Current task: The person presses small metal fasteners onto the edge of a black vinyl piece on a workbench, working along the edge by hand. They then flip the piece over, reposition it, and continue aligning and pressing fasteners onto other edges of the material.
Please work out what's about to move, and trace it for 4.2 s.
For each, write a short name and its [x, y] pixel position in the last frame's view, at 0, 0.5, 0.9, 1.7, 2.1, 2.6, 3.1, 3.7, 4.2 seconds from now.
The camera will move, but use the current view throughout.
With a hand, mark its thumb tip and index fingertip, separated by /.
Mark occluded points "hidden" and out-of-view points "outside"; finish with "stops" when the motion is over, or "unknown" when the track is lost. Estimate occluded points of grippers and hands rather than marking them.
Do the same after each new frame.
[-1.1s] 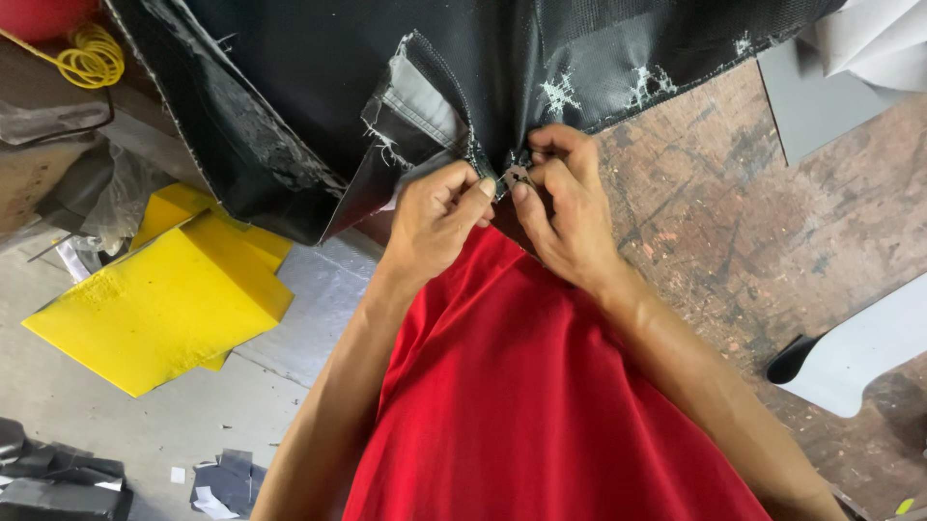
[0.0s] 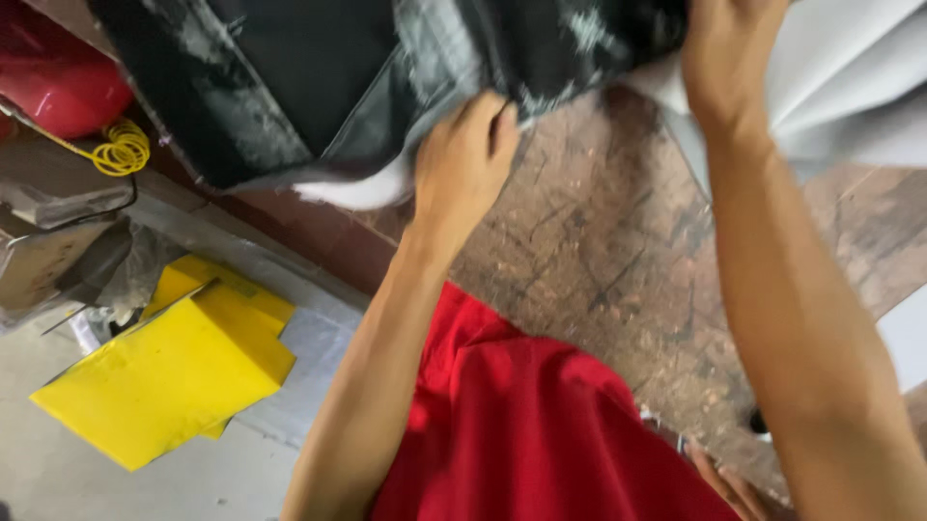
worn black vinyl cover: [391, 58] [388, 46] [387, 63] [385, 96] stops
small metal blade: hidden [492, 74] [555, 35] [501, 137] [500, 138] [515, 144] [496, 135] [503, 145] [511, 144]
left hand: [508, 110]/[498, 114] [480, 137]/[471, 148] [477, 142]/[472, 153] [481, 141]/[469, 155] [480, 143]/[469, 155] [475, 145]/[464, 158] [476, 148]/[461, 166] stops

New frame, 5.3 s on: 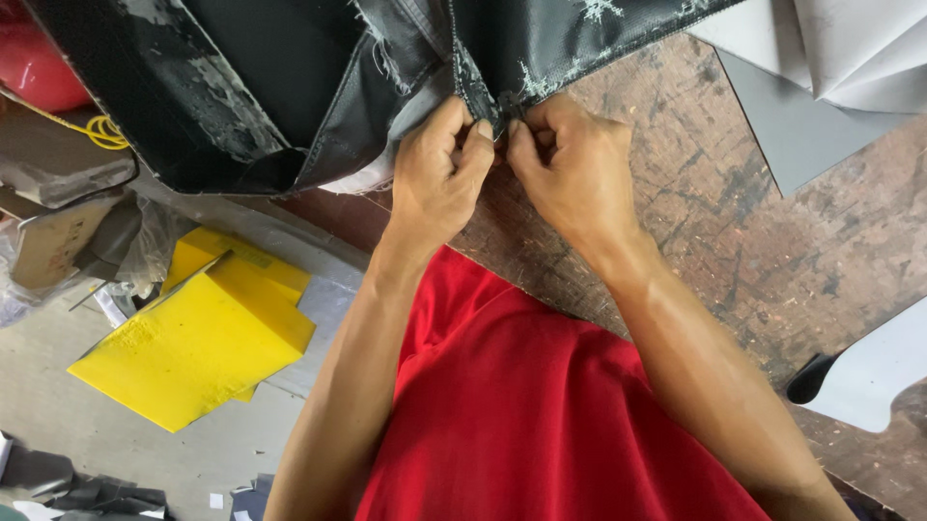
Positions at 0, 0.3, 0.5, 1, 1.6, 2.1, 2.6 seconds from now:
small metal blade: [511, 106] [524, 119] [517, 109] [522, 122] [508, 121] [511, 124] [498, 114]
left hand: [485, 122]/[475, 143] [483, 124]/[479, 141] [483, 123]/[479, 141] [469, 122]/[482, 135] [464, 124]/[479, 137] stops
right hand: [516, 123]/[531, 129] [521, 137]/[539, 143] [517, 127]/[538, 138] [523, 138]/[542, 147] [515, 143]/[530, 144] [514, 144]/[530, 147] [504, 134]/[524, 140]

